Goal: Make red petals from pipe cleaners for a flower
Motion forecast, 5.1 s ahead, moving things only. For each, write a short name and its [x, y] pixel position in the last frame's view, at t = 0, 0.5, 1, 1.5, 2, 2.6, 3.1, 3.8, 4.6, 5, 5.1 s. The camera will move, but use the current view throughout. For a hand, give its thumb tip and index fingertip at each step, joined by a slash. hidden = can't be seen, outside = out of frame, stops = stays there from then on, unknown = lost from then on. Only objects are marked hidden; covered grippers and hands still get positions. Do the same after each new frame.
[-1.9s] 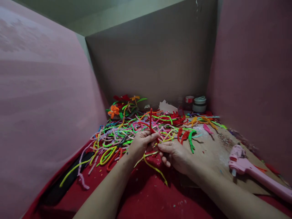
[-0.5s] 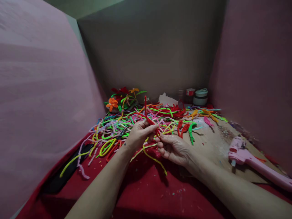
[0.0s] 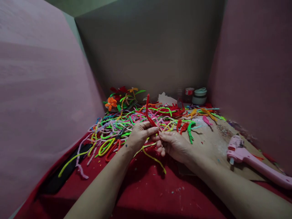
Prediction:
red pipe cleaner: [150, 120] [149, 122] [152, 122] [154, 123] [161, 127] [147, 143] [152, 129] [156, 125] [160, 121] [172, 112] [166, 117]
left hand: [159, 129]/[159, 130] [156, 125]/[151, 130] [160, 128]/[156, 133] [160, 130]/[155, 135] [159, 130]/[161, 133] [159, 136]/[155, 140] [159, 134]/[158, 135] [158, 131]/[154, 133] [161, 132]/[160, 135] [147, 127]/[151, 122] [148, 124]/[152, 115]
right hand: [158, 134]/[156, 139] [156, 136]/[158, 143] [158, 135]/[156, 138] [160, 134]/[159, 138] [161, 134]/[162, 137] [160, 139]/[161, 145] [158, 136]/[160, 143] [157, 135]/[158, 142] [163, 131]/[161, 136] [168, 123]/[169, 130] [164, 126]/[166, 133]

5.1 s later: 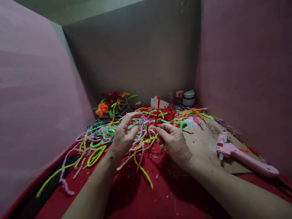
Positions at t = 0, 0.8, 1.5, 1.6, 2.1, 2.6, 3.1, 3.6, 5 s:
red pipe cleaner: [156, 119] [150, 139] [149, 136] [149, 136] [147, 140] [147, 140] [147, 143] [152, 129] [154, 130]
left hand: [139, 127]/[144, 118] [152, 141]/[148, 146] [150, 136]/[149, 141] [150, 137]/[148, 141] [150, 140]/[146, 143] [149, 142]/[145, 145] [150, 141]/[146, 145] [152, 140]/[149, 146] [154, 133]/[152, 139]
right hand: [155, 128]/[158, 135] [153, 135]/[148, 134] [147, 141]/[151, 145] [147, 141]/[151, 145] [147, 145]/[151, 144] [148, 146]/[152, 150] [146, 149]/[150, 152] [153, 132]/[156, 135] [152, 134]/[157, 139]

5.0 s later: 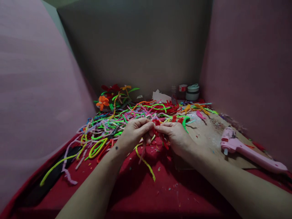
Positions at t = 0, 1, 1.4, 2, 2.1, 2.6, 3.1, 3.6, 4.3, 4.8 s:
red pipe cleaner: [156, 123] [161, 120] [159, 124] [154, 117] [153, 117] [154, 119] [154, 116] [156, 119] [160, 120] [160, 120]
left hand: [157, 126]/[154, 132] [158, 126]/[159, 131] [161, 128]/[159, 134] [152, 124]/[151, 128] [152, 124]/[151, 126] [155, 128]/[154, 128] [155, 125]/[156, 122] [159, 129]/[159, 128] [161, 130]/[158, 134] [160, 131]/[158, 136]
right hand: [155, 127]/[159, 132] [160, 125]/[163, 128] [159, 121]/[160, 124] [155, 129]/[162, 134] [153, 131]/[159, 134] [157, 123]/[160, 126] [156, 122]/[155, 129] [158, 121]/[157, 120] [157, 122]/[159, 124] [156, 125]/[157, 128]

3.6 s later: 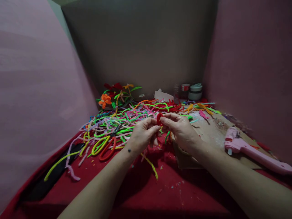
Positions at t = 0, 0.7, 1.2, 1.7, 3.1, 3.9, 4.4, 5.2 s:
red pipe cleaner: [160, 117] [163, 119] [163, 119] [156, 125] [155, 129] [159, 123] [166, 118] [163, 121]
left hand: [162, 127]/[162, 127] [164, 129]/[161, 132] [163, 130]/[161, 135] [158, 125]/[158, 125] [155, 119]/[153, 127] [153, 119]/[151, 124] [152, 116]/[151, 124] [160, 124]/[157, 127]
right hand: [161, 119]/[161, 119] [161, 120]/[162, 123] [160, 123]/[160, 126] [153, 132]/[157, 137] [154, 137]/[158, 141] [156, 130]/[159, 134] [161, 123]/[164, 124] [161, 127]/[163, 128]

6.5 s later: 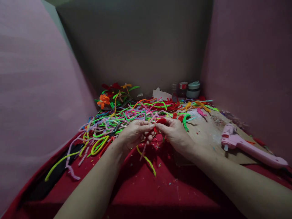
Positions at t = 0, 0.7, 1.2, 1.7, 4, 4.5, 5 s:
red pipe cleaner: [161, 122] [163, 119] [164, 118] [167, 119] [166, 99] [172, 106] hidden
left hand: [156, 127]/[155, 130] [157, 125]/[158, 120] [159, 126]/[157, 131] [157, 130]/[158, 130] unknown
right hand: [155, 124]/[154, 126] [157, 123]/[161, 126] [160, 119]/[158, 122] [159, 120]/[162, 125] [169, 101]/[167, 106] [177, 106]/[173, 107] [184, 91]/[180, 93]

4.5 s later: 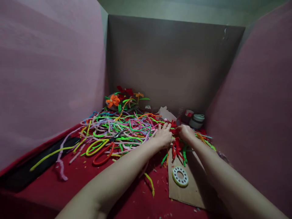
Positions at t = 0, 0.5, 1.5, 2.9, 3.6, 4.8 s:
red pipe cleaner: hidden hidden [162, 133] [159, 129] [159, 127] [168, 132]
left hand: [175, 141]/[171, 137] [174, 140]/[171, 136] [158, 123]/[156, 129] [171, 139]/[169, 140] [168, 131]/[166, 137] [172, 147]/[168, 149]
right hand: [180, 132]/[176, 131] [192, 122]/[188, 123] [174, 139]/[175, 138] [170, 146]/[167, 145] [166, 150]/[166, 149] [165, 151]/[163, 155]

